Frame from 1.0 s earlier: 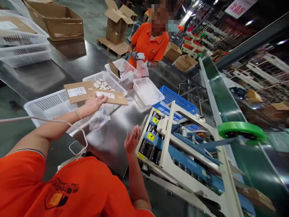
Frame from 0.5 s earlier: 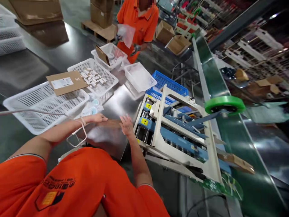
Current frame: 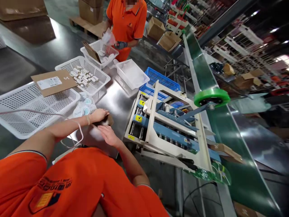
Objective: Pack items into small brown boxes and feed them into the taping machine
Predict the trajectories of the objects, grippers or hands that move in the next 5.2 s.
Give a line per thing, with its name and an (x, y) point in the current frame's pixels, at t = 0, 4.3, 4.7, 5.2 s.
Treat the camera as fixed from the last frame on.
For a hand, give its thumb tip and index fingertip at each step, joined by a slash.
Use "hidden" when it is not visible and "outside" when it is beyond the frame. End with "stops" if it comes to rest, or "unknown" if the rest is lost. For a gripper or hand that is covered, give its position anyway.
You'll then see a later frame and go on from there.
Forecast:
small brown cardboard box: (104, 121) (98, 121) (101, 118) (95, 119)
round blue-white item in clear bag: (79, 112) (96, 119) (100, 118) (93, 118)
left hand: (110, 114)/(109, 115) (98, 125)/(97, 123) (98, 124)/(99, 117) (88, 115)/(91, 111)
right hand: (98, 133)/(95, 129) (99, 124)/(99, 123) (109, 114)/(107, 114) (100, 125)/(98, 124)

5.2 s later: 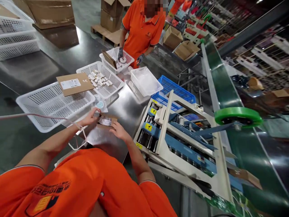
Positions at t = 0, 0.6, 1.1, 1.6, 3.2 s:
small brown cardboard box: (107, 122) (107, 122) (107, 122) (132, 112) hidden
small brown cardboard box: (75, 83) (75, 83) (75, 83) (75, 83) (111, 122)
left hand: (100, 118)/(103, 114) (104, 124)/(105, 118) (106, 125)/(104, 115) (128, 115)/(128, 105) (106, 121)/(105, 115)
right hand: (110, 129)/(109, 127) (112, 129)/(110, 130) (111, 127)/(111, 120) (122, 133)/(126, 131) (119, 121)/(118, 123)

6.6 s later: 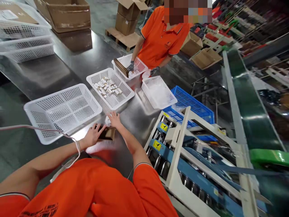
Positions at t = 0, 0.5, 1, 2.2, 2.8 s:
round blue-white item in clear bag: (108, 121) (119, 123) (107, 132) hidden (127, 134)
right hand: (110, 124)/(107, 115) (116, 123)/(120, 117) (104, 138)/(107, 127) unknown

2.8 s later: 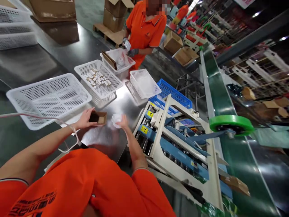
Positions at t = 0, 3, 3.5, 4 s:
small brown cardboard box: (98, 118) (99, 118) (103, 119) (147, 119)
round blue-white item in clear bag: (117, 120) (100, 116) hidden hidden
left hand: (98, 122)/(95, 108) (100, 117)/(99, 113) (97, 125)/(101, 111) (142, 125)/(149, 115)
right hand: (116, 122)/(119, 116) (104, 121)/(104, 118) (111, 124)/(116, 118) (118, 133)/(123, 130)

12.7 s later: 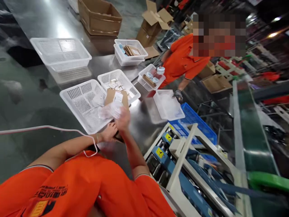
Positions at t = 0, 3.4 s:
left hand: (116, 140)/(119, 128) (117, 131)/(121, 124)
right hand: (113, 116)/(115, 110) (123, 137)/(125, 129)

